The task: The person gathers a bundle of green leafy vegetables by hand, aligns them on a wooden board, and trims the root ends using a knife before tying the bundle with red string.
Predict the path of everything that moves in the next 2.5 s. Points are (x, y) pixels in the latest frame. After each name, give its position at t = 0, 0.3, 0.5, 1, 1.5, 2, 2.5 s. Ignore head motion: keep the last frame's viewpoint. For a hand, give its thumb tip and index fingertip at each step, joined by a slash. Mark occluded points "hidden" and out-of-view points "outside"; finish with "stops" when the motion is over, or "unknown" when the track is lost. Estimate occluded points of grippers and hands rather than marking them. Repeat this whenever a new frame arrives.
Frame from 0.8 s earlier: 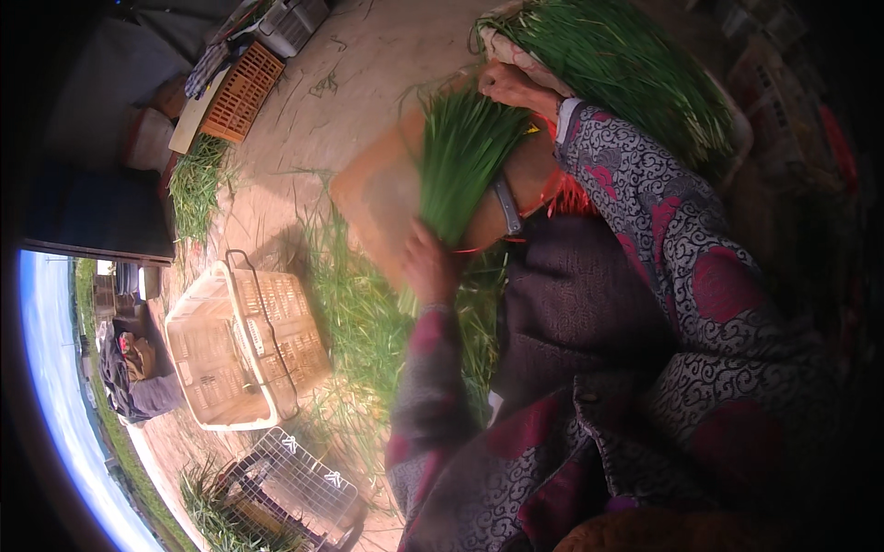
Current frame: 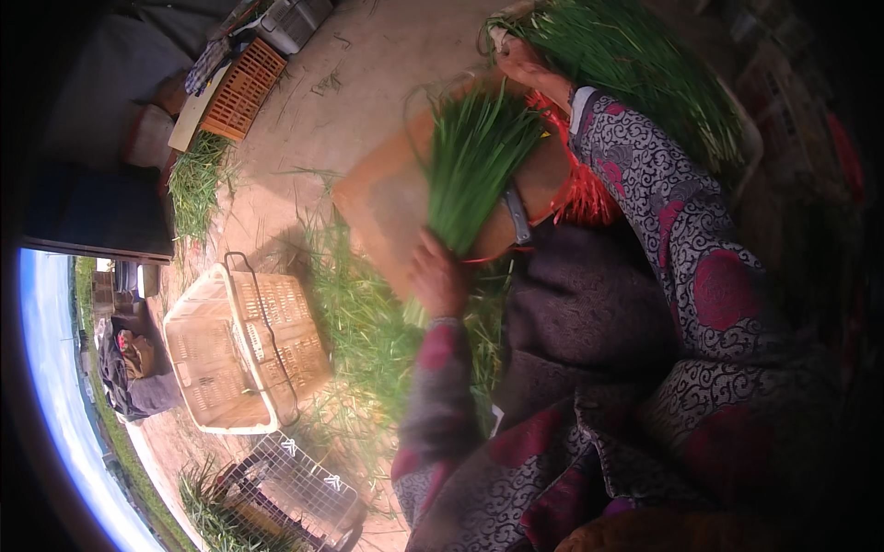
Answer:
bundle of green chives tied with red string: (463, 190) (453, 199) (477, 194) (474, 200) (471, 199) (425, 188) (399, 289)
broad-bladed knife with gray handle: (514, 206) (514, 206) (514, 206) (514, 206) (514, 206) (514, 206) (488, 180)
left hand: (454, 255)/(419, 229) (452, 260)/(411, 233) (461, 251)/(436, 223) (457, 255)/(437, 225) (459, 251)/(431, 225) (437, 253)/(407, 230) (443, 241)/(466, 243)
right hand: (497, 59)/(500, 61) (368, 88)/(367, 93) (421, 85)/(421, 77) (471, 115)/(468, 112) (480, 120)/(471, 115) (504, 123)/(495, 120) (511, 202)/(508, 172)

